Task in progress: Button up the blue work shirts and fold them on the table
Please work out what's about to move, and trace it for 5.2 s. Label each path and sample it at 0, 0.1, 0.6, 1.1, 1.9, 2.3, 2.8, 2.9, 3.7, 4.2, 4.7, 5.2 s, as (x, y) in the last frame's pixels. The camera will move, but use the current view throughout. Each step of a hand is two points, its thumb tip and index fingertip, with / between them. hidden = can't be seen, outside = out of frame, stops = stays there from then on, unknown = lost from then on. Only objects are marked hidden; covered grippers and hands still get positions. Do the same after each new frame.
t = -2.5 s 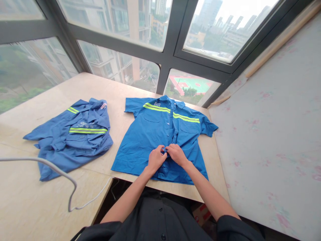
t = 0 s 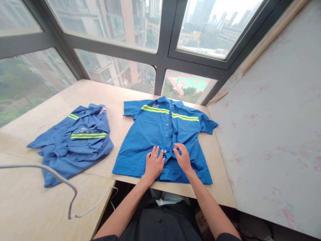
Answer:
bright blue work shirt with yellow stripes: (166, 138) (166, 138) (167, 140) (168, 144) (168, 142) stops
left hand: (164, 158)/(164, 150) (165, 160)/(164, 150) (163, 166)/(160, 153) (152, 163)/(148, 154) (160, 170)/(153, 156) (159, 170)/(153, 156) (159, 169)/(153, 156) (159, 169)/(153, 156) (157, 167)/(152, 156) (157, 168)/(153, 157) (156, 169)/(153, 158) (154, 164)/(151, 157)
right hand: (175, 148)/(173, 144) (176, 151)/(177, 143) (191, 163)/(197, 155) (191, 164)/(194, 155) (159, 142)/(161, 133) (161, 141)/(161, 134) (161, 142)/(160, 134) (162, 141)/(161, 135) (166, 140)/(161, 137) (167, 146)/(163, 144) (173, 152)/(169, 149) (175, 150)/(171, 151)

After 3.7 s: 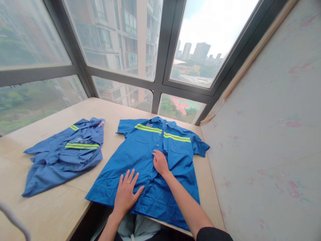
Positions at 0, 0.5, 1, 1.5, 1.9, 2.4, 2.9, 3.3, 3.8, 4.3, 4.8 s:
bright blue work shirt with yellow stripes: (155, 159) (155, 159) (155, 158) (156, 158) (156, 158) (156, 159) (156, 160) (155, 165) stops
left hand: (142, 187)/(139, 173) (141, 188)/(140, 174) (140, 189)/(139, 175) (139, 183)/(138, 175) (155, 166)/(156, 160) (155, 164)/(158, 162) (156, 168)/(158, 167) (154, 174)/(156, 171) (154, 168)/(152, 160) (151, 166)/(153, 161) (154, 164)/(157, 163)
right hand: (156, 157)/(151, 153) (156, 164)/(153, 161) (161, 171)/(158, 168) (163, 169)/(159, 169) (163, 167)/(159, 166) (159, 157)/(163, 153) (166, 161)/(166, 156) (167, 166)/(161, 153) (164, 163)/(162, 166) (157, 162)/(154, 162) (158, 165)/(156, 165)

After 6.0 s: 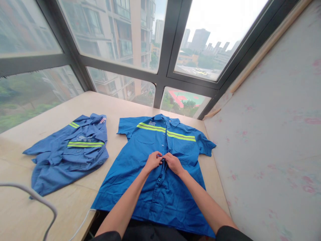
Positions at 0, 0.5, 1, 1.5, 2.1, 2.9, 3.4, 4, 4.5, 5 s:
left hand: (162, 158)/(163, 157) (162, 162)/(163, 157) (161, 162)/(162, 159) (162, 162)/(163, 157) (160, 162)/(162, 157) (159, 157)/(160, 154) (161, 160)/(164, 155) (163, 173)/(159, 160) (150, 162)/(145, 153) (149, 170)/(142, 158)
right hand: (166, 158)/(161, 159) (166, 158)/(162, 159) (166, 159)/(161, 160) (166, 158)/(161, 160) (166, 158)/(161, 159) (163, 158)/(161, 158) (165, 159)/(161, 155) (172, 173)/(173, 162) (161, 154)/(162, 146) (157, 145)/(160, 137)

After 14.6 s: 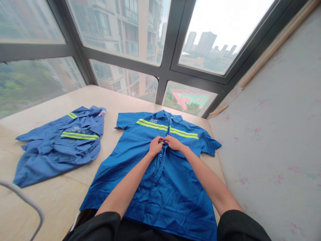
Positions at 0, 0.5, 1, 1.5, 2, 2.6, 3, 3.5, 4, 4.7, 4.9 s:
left hand: (162, 143)/(164, 140) (162, 142)/(163, 139) (161, 143)/(164, 139) (163, 150)/(161, 142) (163, 139)/(161, 138) (164, 134)/(165, 135) stops
right hand: (165, 141)/(164, 143) (167, 142)/(164, 142) (164, 144)/(164, 143) (168, 145)/(167, 141) (170, 139)/(167, 137) (169, 133)/(166, 134) (169, 133)/(167, 135) (169, 132)/(165, 132) stops

